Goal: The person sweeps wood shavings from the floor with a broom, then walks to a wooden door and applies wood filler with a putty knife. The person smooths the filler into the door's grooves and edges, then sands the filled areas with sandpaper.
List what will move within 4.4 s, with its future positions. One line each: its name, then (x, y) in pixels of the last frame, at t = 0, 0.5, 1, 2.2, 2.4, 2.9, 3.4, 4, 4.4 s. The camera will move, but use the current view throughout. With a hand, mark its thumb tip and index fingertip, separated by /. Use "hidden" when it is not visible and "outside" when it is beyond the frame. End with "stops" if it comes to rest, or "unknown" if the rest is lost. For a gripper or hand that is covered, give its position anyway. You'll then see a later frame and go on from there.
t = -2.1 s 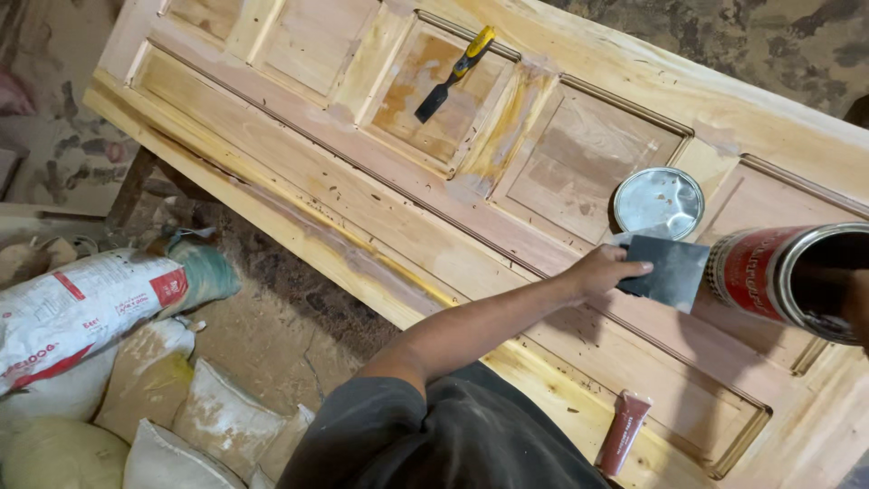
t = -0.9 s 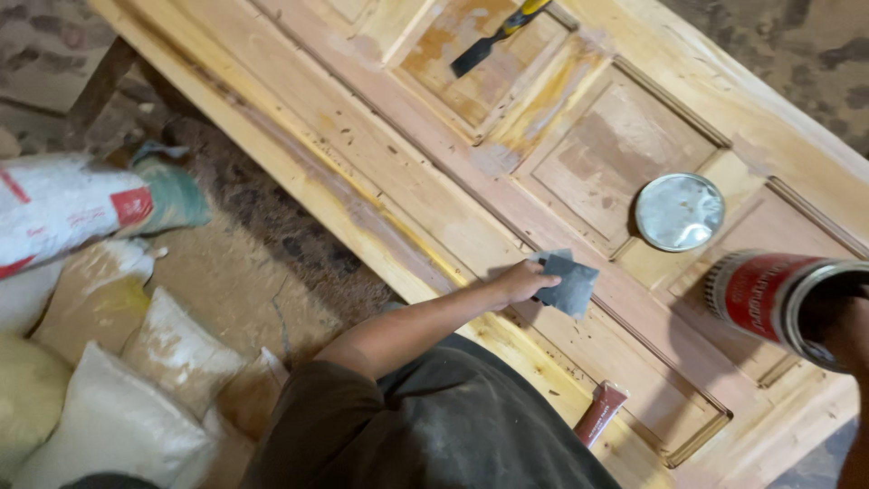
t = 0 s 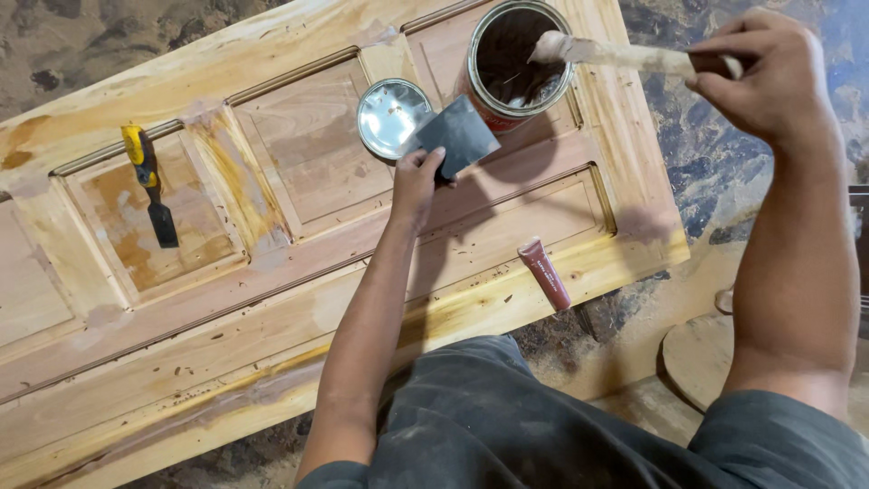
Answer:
square metal scraper used as a filler palette: (456, 137) (467, 156) (451, 164) (407, 210) (409, 204) (438, 124) (470, 101) (445, 90) (446, 91)
plain dark metal scraper blade: (406, 184) (429, 150) (408, 160) (374, 202) (376, 197) (402, 123) hidden hidden hidden
flat wooden stir stick: (631, 57) (565, 146) (553, 143) (519, 99) (515, 94) (582, 31) (572, 80) (539, 89) (570, 72)
left hand: (440, 149)/(447, 164) (442, 170)/(450, 181) (426, 180)/(435, 188) (389, 223)/(397, 230) (391, 217)/(400, 222) (417, 136)/(426, 145) (441, 118)/(452, 124) (417, 110)/(427, 105) (420, 114)/(429, 107)
right hand: (698, 80)/(704, 61) (623, 151)/(617, 145) (613, 130)/(594, 131) (524, 79)/(532, 75) (524, 95)/(545, 70) (654, 22)/(645, 19) (637, 80)/(627, 78) (626, 112)/(608, 97) (637, 100)/(629, 92)

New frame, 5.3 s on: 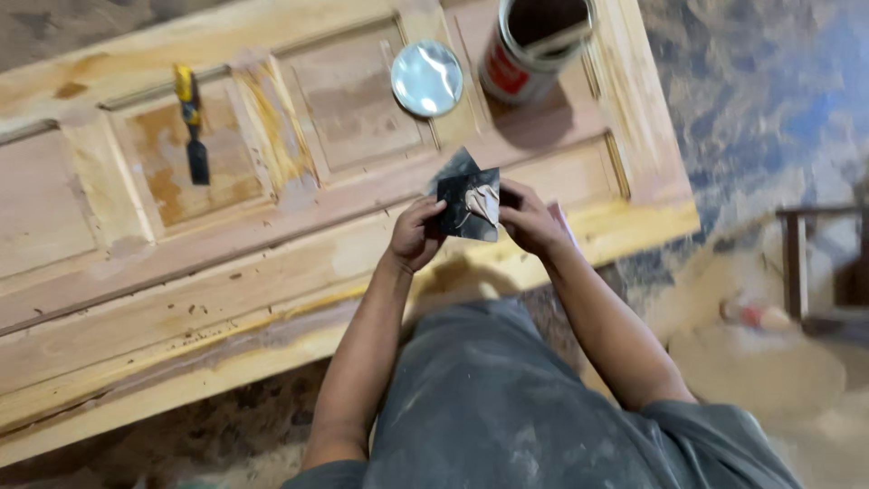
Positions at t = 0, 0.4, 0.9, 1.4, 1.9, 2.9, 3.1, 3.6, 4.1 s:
square metal scraper used as a filler palette: (468, 205) (451, 303) (427, 301) (413, 294) stops
plain dark metal scraper blade: (455, 171) (546, 290) (575, 346) (565, 308) (563, 305) (557, 296) (555, 296) (553, 303) (557, 303)
left hand: (440, 202)/(457, 192) (434, 301)/(442, 303) (426, 288)/(410, 264) (569, 231)/(568, 208) (560, 229)/(556, 207) (552, 228)/(568, 206) (554, 228)/(568, 205) (557, 225)/(564, 205) (572, 221)/(573, 203)
right hand: (492, 213)/(481, 193) (565, 294)/(562, 296) (586, 341)/(588, 337) (572, 302)/(570, 302) (569, 299)/(568, 298) (566, 287)/(565, 287) (564, 287)/(562, 284) (561, 296)/(558, 290) (563, 296)/(560, 294)

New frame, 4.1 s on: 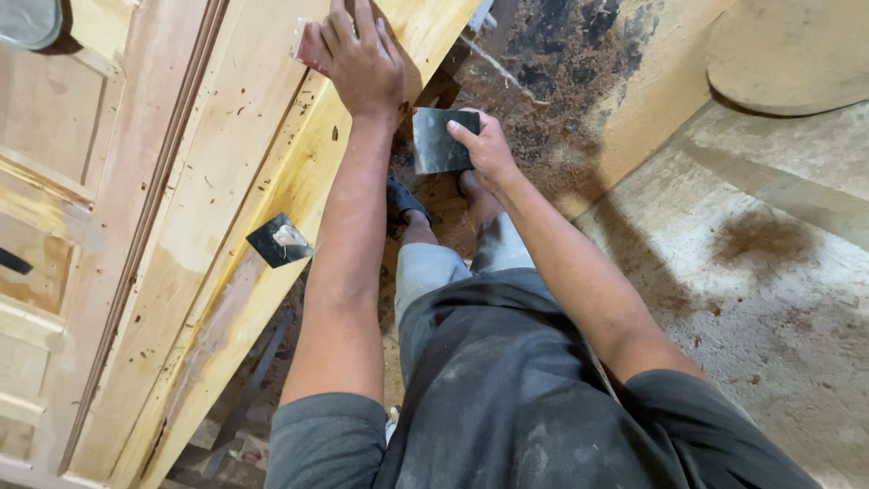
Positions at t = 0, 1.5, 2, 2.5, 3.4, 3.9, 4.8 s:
square metal scraper used as a filler palette: (280, 240) (280, 240) (274, 219) (274, 207) (265, 330) (237, 392) (239, 475)
plain dark metal scraper blade: (445, 140) (460, 142) (450, 151) (427, 194) (232, 374) (204, 419) outside
left hand: (378, 20)/outside (315, 78)/(301, 50) (274, 220)/(236, 198) (273, 209)/(239, 190) (250, 332)/(249, 318) (241, 387)/(234, 373) (248, 465)/(251, 453)
right hand: (447, 128)/(445, 125) (459, 139)/(454, 133) (454, 136)/(466, 115) (421, 184)/(420, 181) (240, 368)/(224, 372) (208, 416)/(215, 415) outside

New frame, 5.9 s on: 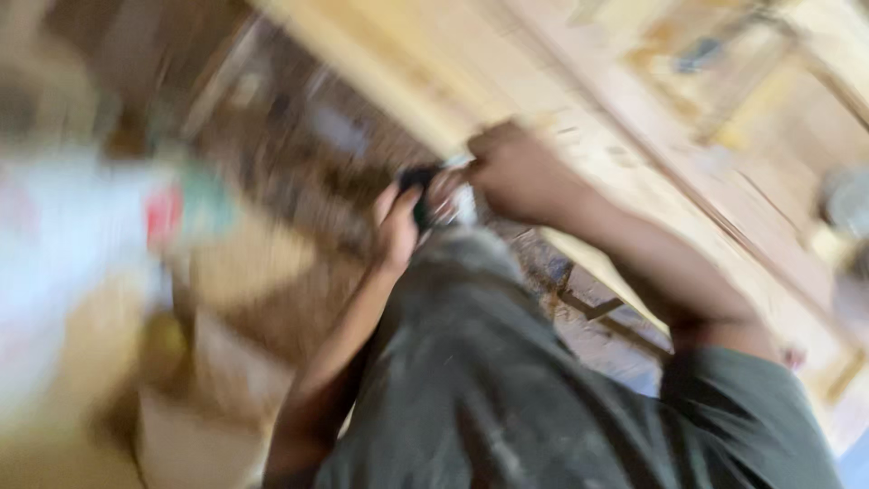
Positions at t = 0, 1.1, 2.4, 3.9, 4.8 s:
square metal scraper used as a filler palette: (437, 197) (487, 152) (449, 65) (456, 75) (464, 51)
plain dark metal scraper blade: hidden hidden (488, 60) (447, 86) (524, 98)
left hand: (413, 190)/(423, 181) (490, 123)/(508, 132) (432, 41)/(453, 51) (440, 51)/(452, 68) (436, 35)/(449, 43)
right hand: (472, 202)/(457, 198) (496, 187)/(508, 187) (477, 68)/(474, 65) (482, 93)/(471, 85) (522, 114)/(529, 84)

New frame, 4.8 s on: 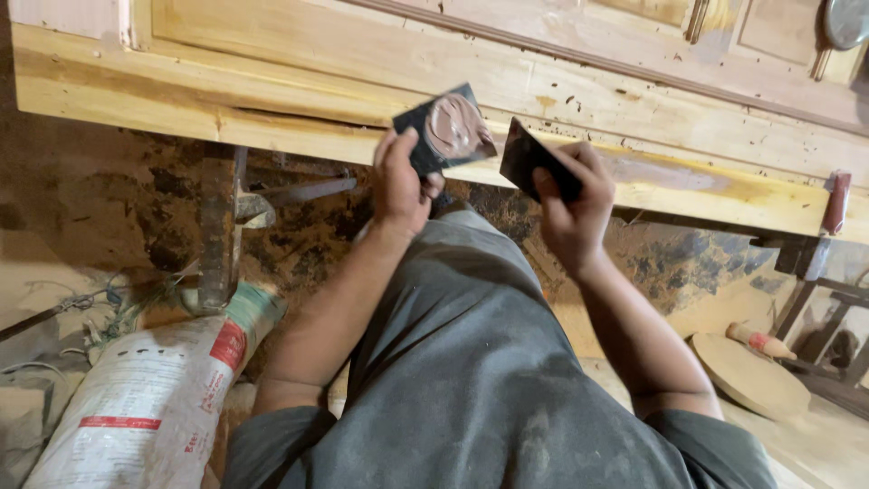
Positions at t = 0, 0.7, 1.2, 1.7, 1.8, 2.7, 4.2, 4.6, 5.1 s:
square metal scraper used as a filler palette: (444, 130) (429, 151) (375, 174) (404, 180) (402, 183) (372, 188) (383, 180) (332, 173) (348, 152)
plain dark metal scraper blade: (538, 163) (526, 197) (488, 174) (433, 192) (429, 197) (479, 151) hidden (445, 157) (406, 138)
left hand: (411, 130)/(425, 128) (396, 139)/(413, 133) (345, 169)/(361, 159) (374, 165)/(389, 160) (374, 168)/(386, 164) (343, 184)/(352, 185) (353, 176)/(362, 178) (302, 167)/(316, 166) (325, 138)/(340, 142)
right hand: (541, 176)/(537, 151) (523, 197)/(517, 189) (490, 173)/(483, 162) (478, 173)/(443, 183) (464, 191)/(435, 195) (488, 151)/(470, 138) (447, 170)/(438, 150) (455, 172)/(439, 154) (411, 147)/(401, 132)

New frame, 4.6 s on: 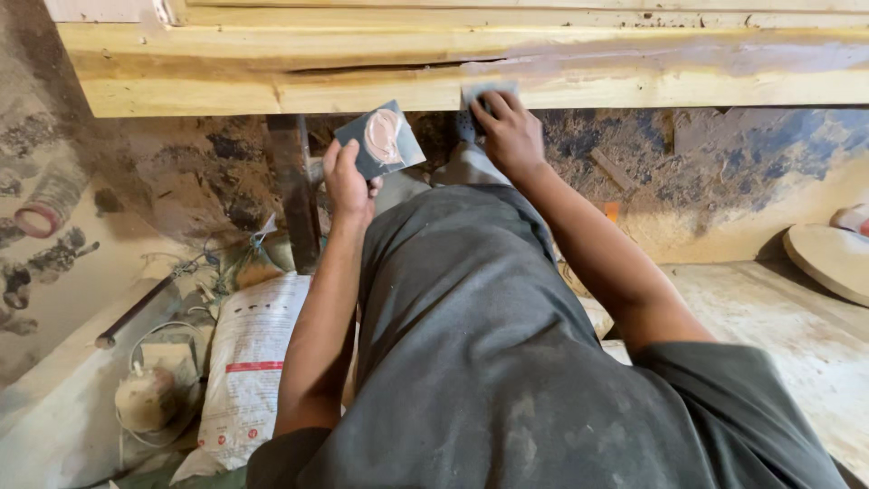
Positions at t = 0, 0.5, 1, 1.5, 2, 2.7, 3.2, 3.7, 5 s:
square metal scraper used as a filler palette: (379, 140) (390, 114) (369, 88) (335, 116) (327, 117) (329, 81) (310, 119) (340, 124) (354, 112)
plain dark metal scraper blade: (487, 98) (447, 94) (405, 160) (445, 101) (386, 120) (356, 161) (414, 105) (485, 75) (395, 102)
left hand: (351, 140)/(363, 135) (366, 105)/(380, 104) (338, 82)/(349, 97) (301, 111)/(315, 114) (296, 112)/(310, 114) (293, 71)/(307, 75) (279, 116)/(295, 117) (311, 115)/(326, 122) (328, 112)/(341, 117)
right hand: (499, 113)/(480, 97) (453, 102)/(441, 88) (436, 132)/(410, 138) (468, 104)/(450, 93) (408, 135)/(384, 116) (382, 137)/(363, 144) (451, 102)/(425, 90) (487, 91)/(479, 80) (405, 114)/(403, 88)

